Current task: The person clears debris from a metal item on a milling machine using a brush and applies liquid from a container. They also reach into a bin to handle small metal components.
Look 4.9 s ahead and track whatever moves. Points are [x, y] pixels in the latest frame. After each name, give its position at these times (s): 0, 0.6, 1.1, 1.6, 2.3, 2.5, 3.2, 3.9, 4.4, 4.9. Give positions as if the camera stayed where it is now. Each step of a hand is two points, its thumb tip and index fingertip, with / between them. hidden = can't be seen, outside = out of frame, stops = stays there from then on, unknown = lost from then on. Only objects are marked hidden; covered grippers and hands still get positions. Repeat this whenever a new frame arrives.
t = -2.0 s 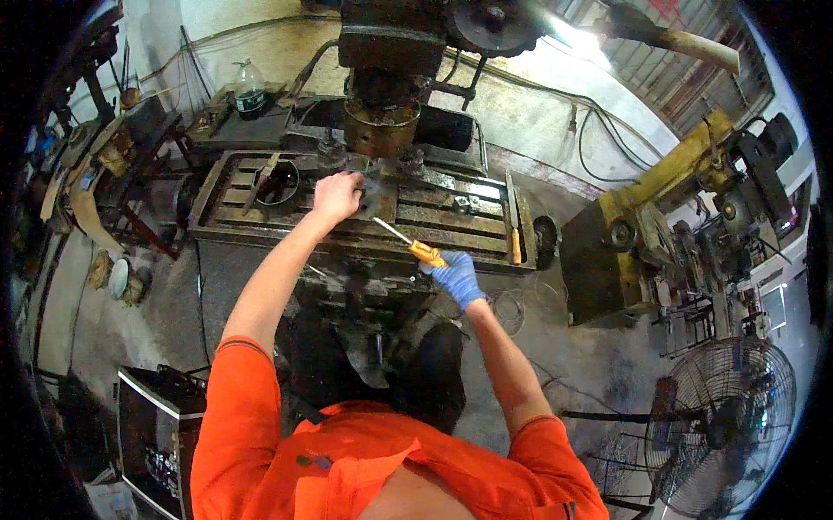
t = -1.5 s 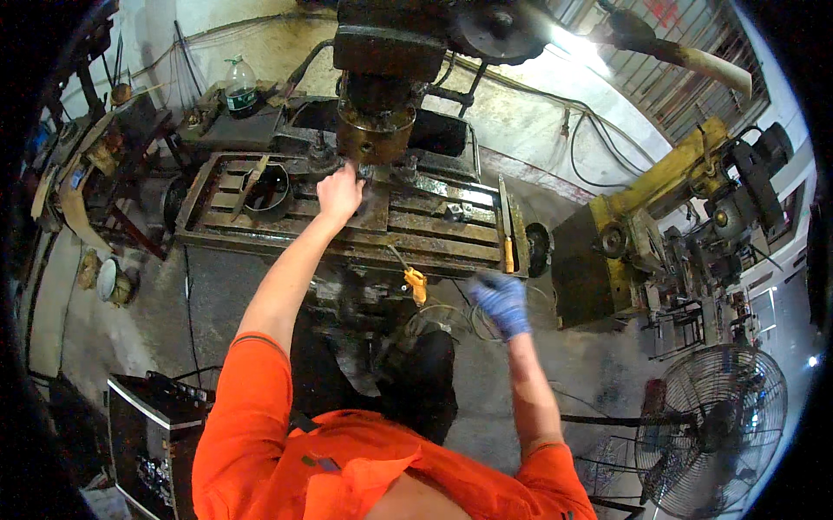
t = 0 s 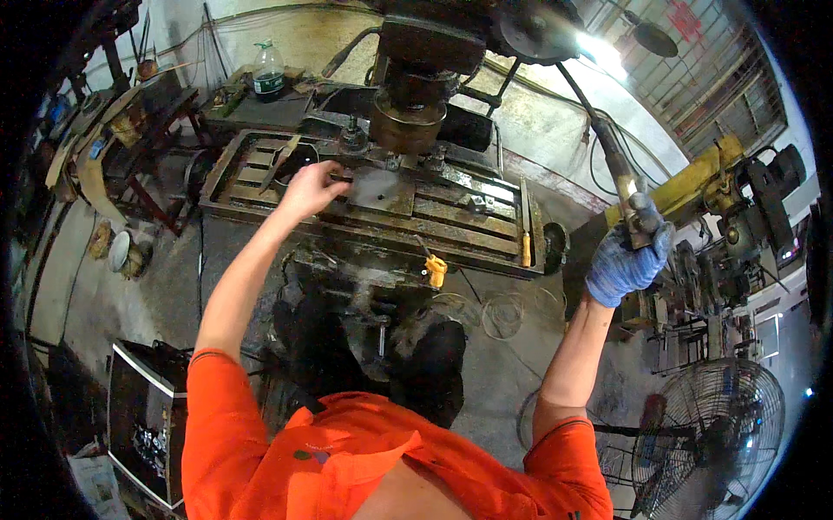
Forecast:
yellow air blow gun: [435, 266] [435, 266] [435, 266] [435, 266] [435, 266] [435, 266] [441, 259] [283, 328] [417, 195] [478, 235]
long machine feed lever: [612, 149] [598, 157] [595, 151] [608, 149] [670, 113] [682, 85] [683, 64] stops
small metal workpiece: hidden hidden hidden hidden hidden hidden [136, 296] [219, 293] [207, 277] [361, 176]
left hand: [342, 187]/[335, 173] [141, 268]/[139, 261] [104, 329]/[103, 327] [150, 410]/[143, 405] [169, 408]/[167, 406] [146, 395]/[147, 395] [135, 290]/[135, 279] [218, 280]/[219, 279] [202, 267]/[203, 272] [368, 184]/[365, 178]
right hand: [666, 229]/[641, 214] [634, 230]/[617, 218] [640, 234]/[617, 226] [664, 221]/[642, 211] [716, 141]/[724, 137] [750, 109]/[751, 93] [430, 273]/[436, 269] [302, 348]/[330, 336] [414, 214]/[429, 223] [460, 259]/[463, 257]

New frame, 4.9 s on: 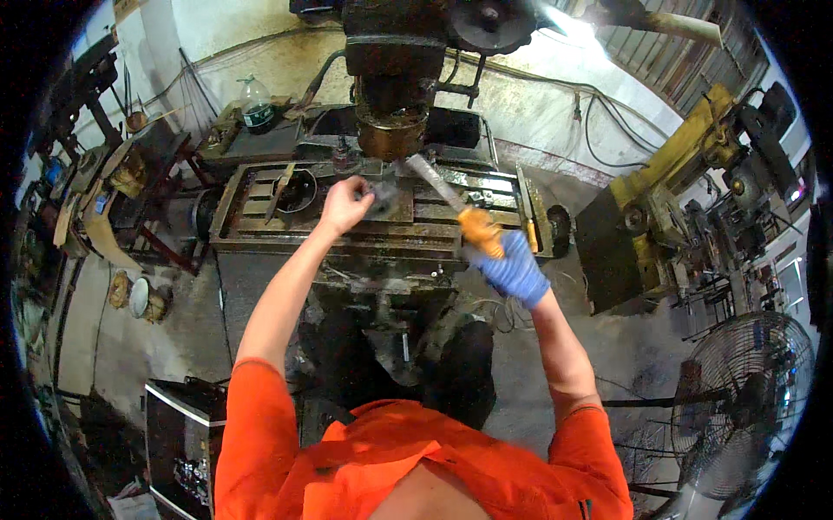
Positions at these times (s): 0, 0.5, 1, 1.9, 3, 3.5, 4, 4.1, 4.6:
yellow air blow gun: [478, 230] [445, 268] stops
long machine feed lever: [647, 21] [647, 21] [647, 21] [591, 113] [602, 118] [595, 115] [588, 121] [586, 120] [578, 130]
wooden-handled brush: [280, 190] [280, 190] [280, 190] [288, 183] [274, 211] [345, 178] [372, 180] [366, 182] [290, 181]
small metal workpiece: [363, 191] [388, 181] [384, 172] stops
left hand: [372, 198]/[368, 193] [388, 189]/[387, 178] [390, 179]/[372, 166] [291, 205]/[280, 180] [253, 228]/[259, 213] [333, 185]/[336, 180] [364, 184]/[364, 178] [358, 188]/[359, 182] [287, 201]/[285, 186]
right hand: [466, 256]/[470, 254] [448, 276]/[459, 269] [698, 90]/[688, 70] [676, 196]/[649, 187] [669, 182]/[648, 172] [671, 189]/[644, 186] [666, 197]/[639, 203] [661, 195]/[635, 204] [648, 207]/[622, 217]

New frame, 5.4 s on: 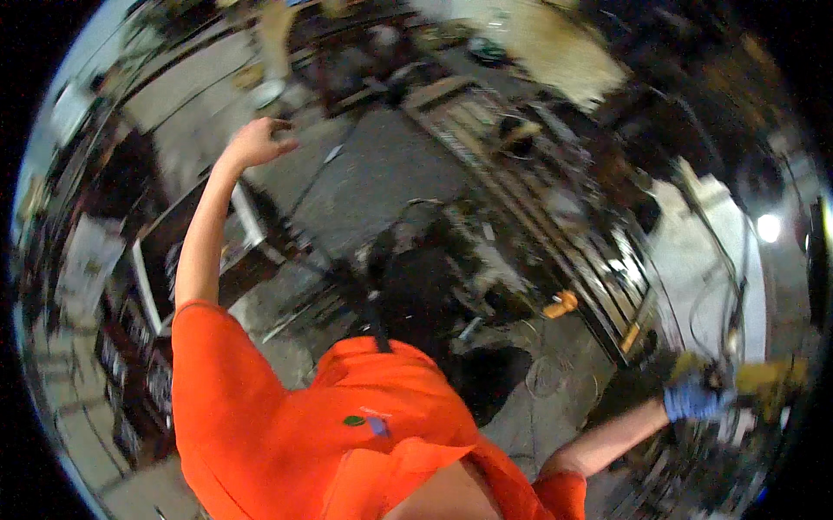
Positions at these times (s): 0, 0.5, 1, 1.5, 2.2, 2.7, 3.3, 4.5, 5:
yellow air blow gun: [562, 303] [562, 303] [562, 303] [562, 303] [597, 282] [557, 264] [588, 284] [567, 299] [567, 299]
long machine feed lever: [737, 309] [748, 313] [773, 292] hidden hidden hidden hidden [785, 292] [761, 301]
small metal workpiece: hidden hidden hidden [194, 173] [299, 138] [504, 204] [584, 206] [590, 189] [591, 189]
left hand: [287, 145]/[285, 129] [242, 248]/[236, 236] [239, 232]/[237, 222] [184, 165]/[192, 163] [282, 123]/[287, 123] [487, 188]/[483, 191] [558, 199]/[567, 194] [575, 193]/[569, 176] [576, 194]/[570, 177]
right hand: [726, 376]/[727, 364] [743, 364]/[742, 366] [791, 382]/[782, 373] [697, 362]/[701, 356] [573, 293]/[593, 294] [548, 292]/[560, 300] [574, 294]/[578, 289] [794, 380]/[795, 355] [755, 376]/[748, 363]

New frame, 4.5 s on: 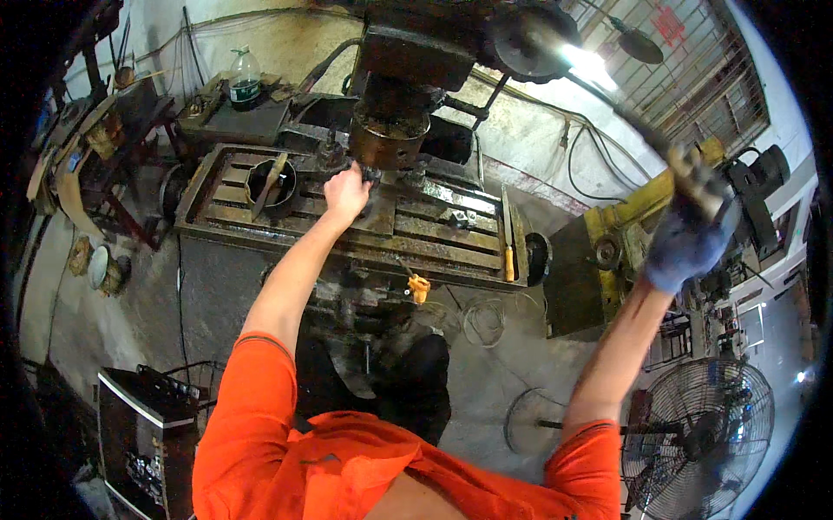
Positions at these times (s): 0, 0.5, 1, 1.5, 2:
long machine feed lever: [648, 134] [618, 166] [610, 175] [597, 180] [585, 180]
left hand: [368, 183]/[353, 172] [369, 184]/[354, 173] [228, 221]/[217, 206] [162, 269]/[150, 256] [101, 341]/[93, 336]
right hand: [726, 211]/[709, 185] [667, 240]/[649, 230] [656, 251]/[633, 236] [631, 249]/[612, 246] [614, 255]/[595, 250]

